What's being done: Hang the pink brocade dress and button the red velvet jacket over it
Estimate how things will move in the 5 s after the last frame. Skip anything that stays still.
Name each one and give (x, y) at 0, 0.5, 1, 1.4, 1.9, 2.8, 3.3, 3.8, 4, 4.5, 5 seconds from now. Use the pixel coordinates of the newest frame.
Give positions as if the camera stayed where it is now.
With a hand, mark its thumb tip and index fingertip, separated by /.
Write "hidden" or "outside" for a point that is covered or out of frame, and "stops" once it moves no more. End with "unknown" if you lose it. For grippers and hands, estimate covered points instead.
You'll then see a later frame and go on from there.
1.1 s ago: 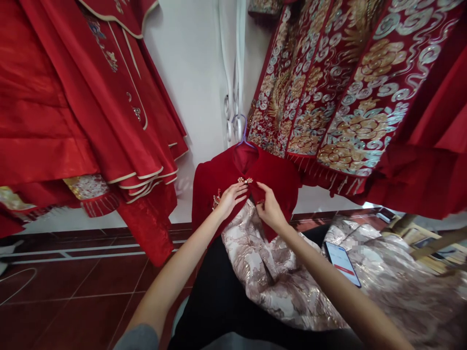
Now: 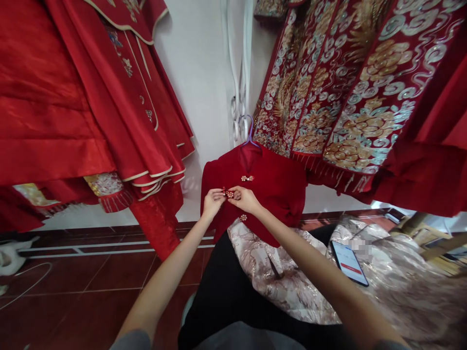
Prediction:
left hand: (225, 198)/(222, 191) (229, 195)/(226, 191) (224, 198)/(224, 193) (227, 226)/(223, 222) (250, 231)/(252, 226) (242, 226)/(239, 222) (242, 226)/(240, 223) (241, 227)/(240, 224) (243, 227)/(241, 224) (248, 223)/(249, 224) (245, 221)/(244, 221)
right hand: (230, 198)/(228, 192) (229, 193)/(227, 190) (234, 197)/(231, 191) (248, 223)/(246, 216) (266, 214)/(262, 212) (248, 219)/(243, 217) (245, 222)/(241, 220) (246, 223)/(241, 220) (247, 222)/(242, 219) (252, 218)/(246, 216) (252, 215)/(249, 214)

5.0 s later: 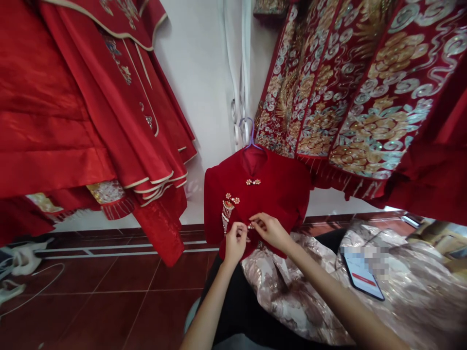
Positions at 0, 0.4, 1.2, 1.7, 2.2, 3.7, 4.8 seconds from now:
left hand: (246, 229)/(246, 229) (245, 228)/(241, 226) (239, 224)/(239, 225) (240, 232)/(236, 226) (246, 230)/(246, 226) (236, 196)/(238, 196) (255, 182)/(258, 182)
right hand: (253, 223)/(251, 221) (250, 225)/(246, 220) (243, 219)/(245, 216) (256, 231)/(265, 222) (257, 229)/(254, 224) (261, 213)/(258, 215) (277, 206)/(272, 197)

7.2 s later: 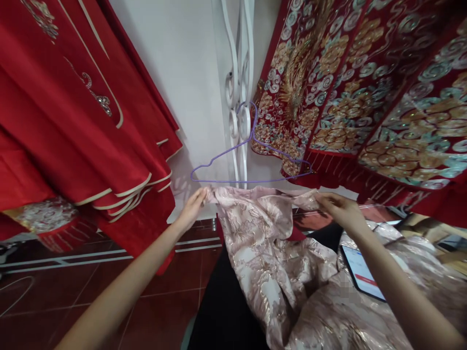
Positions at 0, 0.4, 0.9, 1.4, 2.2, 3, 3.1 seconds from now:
pink brocade dress: (288, 277) (295, 281) (290, 282) (290, 280) (283, 273) (272, 266) (274, 265)
left hand: (206, 191)/(211, 192) (214, 176)/(215, 183) (210, 176)/(214, 181) (211, 178)/(214, 184) (198, 191)/(198, 192) (202, 169)/(204, 166) (210, 170)/(212, 168)
right hand: (316, 199)/(315, 198) (338, 194)/(337, 194) (343, 188)/(339, 187) (333, 171)/(334, 171) (295, 161)/(294, 162) stops

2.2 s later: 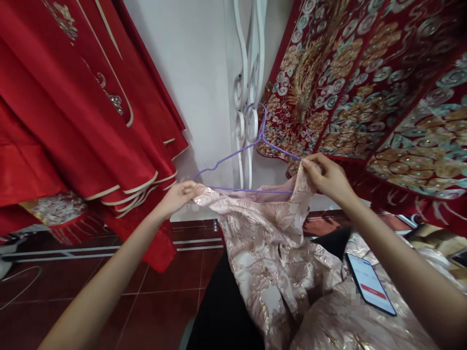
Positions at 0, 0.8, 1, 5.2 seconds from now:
pink brocade dress: (290, 277) (282, 272) (284, 272) (322, 317)
left hand: (204, 190)/(204, 191) (209, 168)/(210, 165) (217, 170)/(218, 168) (207, 174)/(206, 175)

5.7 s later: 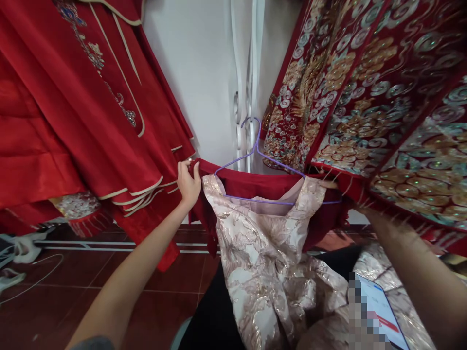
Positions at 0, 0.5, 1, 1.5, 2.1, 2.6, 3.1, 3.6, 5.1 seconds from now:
red velvet jacket: (263, 188) (257, 187) (258, 201) (258, 209) stops
left hand: (197, 165)/(194, 164) (220, 178)/(215, 181) (247, 203)/(244, 195) (246, 204)/(248, 199) (257, 203)/(250, 202) (257, 203)/(257, 204) (244, 250)/(245, 227) (272, 237)/(262, 210) (233, 222)/(225, 211)

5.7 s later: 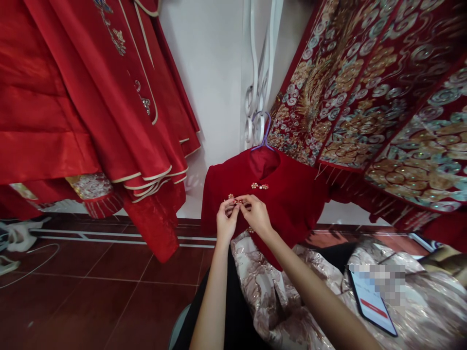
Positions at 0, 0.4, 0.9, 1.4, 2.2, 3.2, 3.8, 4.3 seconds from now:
left hand: (238, 205)/(234, 200) (236, 204)/(235, 201) (232, 201)/(227, 192) (231, 232)/(223, 225) (245, 237)/(237, 231) (251, 235)/(249, 231) (249, 235)/(251, 231) (227, 222)/(228, 221)
right hand: (241, 204)/(236, 200) (240, 201)/(236, 199) (241, 199)/(241, 193) (270, 243)/(267, 237) (253, 244)/(253, 239) (255, 235)/(256, 231) (255, 231)/(256, 230) (268, 225)/(267, 221)

